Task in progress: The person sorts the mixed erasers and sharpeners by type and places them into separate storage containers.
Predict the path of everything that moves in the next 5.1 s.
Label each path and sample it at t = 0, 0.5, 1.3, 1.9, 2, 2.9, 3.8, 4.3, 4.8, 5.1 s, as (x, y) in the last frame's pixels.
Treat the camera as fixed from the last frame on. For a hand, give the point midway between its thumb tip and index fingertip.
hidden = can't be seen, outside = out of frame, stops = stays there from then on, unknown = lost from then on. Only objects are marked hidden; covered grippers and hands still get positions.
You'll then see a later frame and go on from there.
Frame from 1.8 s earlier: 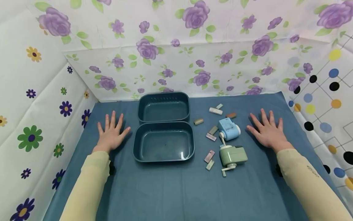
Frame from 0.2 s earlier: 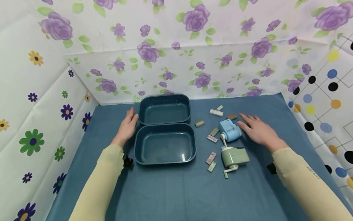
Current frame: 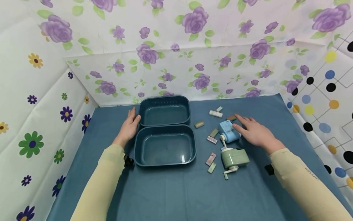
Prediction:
right hand: (230, 120) (224, 126) (222, 126) stops

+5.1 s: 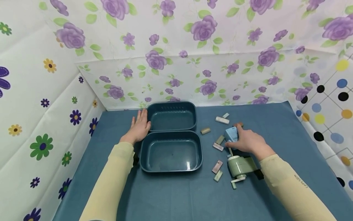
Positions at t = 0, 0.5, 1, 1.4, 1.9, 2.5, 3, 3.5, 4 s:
blue hand-crank pencil sharpener: (232, 135) (232, 135) (232, 135) (233, 134) (235, 133) (234, 127) (228, 123) (225, 121) (217, 116)
right hand: (227, 134) (227, 134) (227, 134) (228, 132) (229, 130) (230, 124) (225, 121) (221, 117) (214, 114)

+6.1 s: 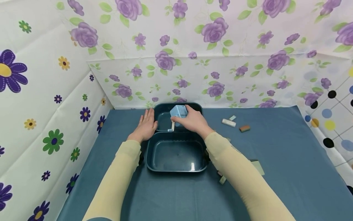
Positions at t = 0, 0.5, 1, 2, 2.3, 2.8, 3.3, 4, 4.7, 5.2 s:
blue hand-crank pencil sharpener: (179, 114) (174, 114) (172, 114) (169, 117) (168, 116) (168, 117) stops
right hand: (177, 111) (173, 111) (170, 112) (168, 116) (168, 115) (168, 115) (169, 115) (171, 115) (176, 114) (179, 112)

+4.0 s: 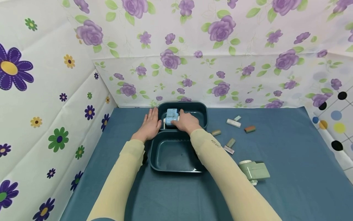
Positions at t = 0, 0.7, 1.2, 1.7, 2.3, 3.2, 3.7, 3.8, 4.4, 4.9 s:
right hand: (175, 115) (181, 113) (184, 112) (192, 111) (212, 117) (231, 140) (239, 156) (240, 159) (245, 168) (245, 170)

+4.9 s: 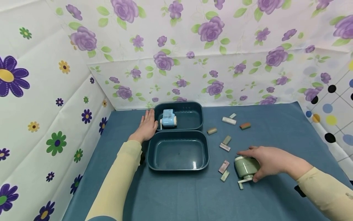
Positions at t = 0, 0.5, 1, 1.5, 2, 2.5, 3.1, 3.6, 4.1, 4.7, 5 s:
green hand-crank pencil sharpener: (249, 167) (248, 167) (248, 165) (248, 159) (251, 154) stops
right hand: (241, 166) (240, 167) (241, 167) (243, 162) (244, 158) (244, 158) (243, 158) (243, 158) (243, 156) (245, 157) (246, 156)

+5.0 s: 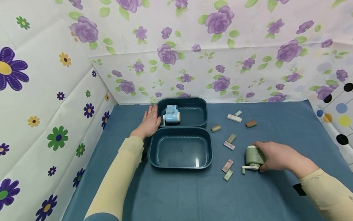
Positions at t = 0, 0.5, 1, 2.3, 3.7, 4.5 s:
green hand-crank pencil sharpener: (256, 155) (256, 155) (257, 151) (234, 132) (206, 116) (198, 112)
right hand: (251, 156) (252, 156) (252, 152) (228, 133) (202, 113) (196, 109)

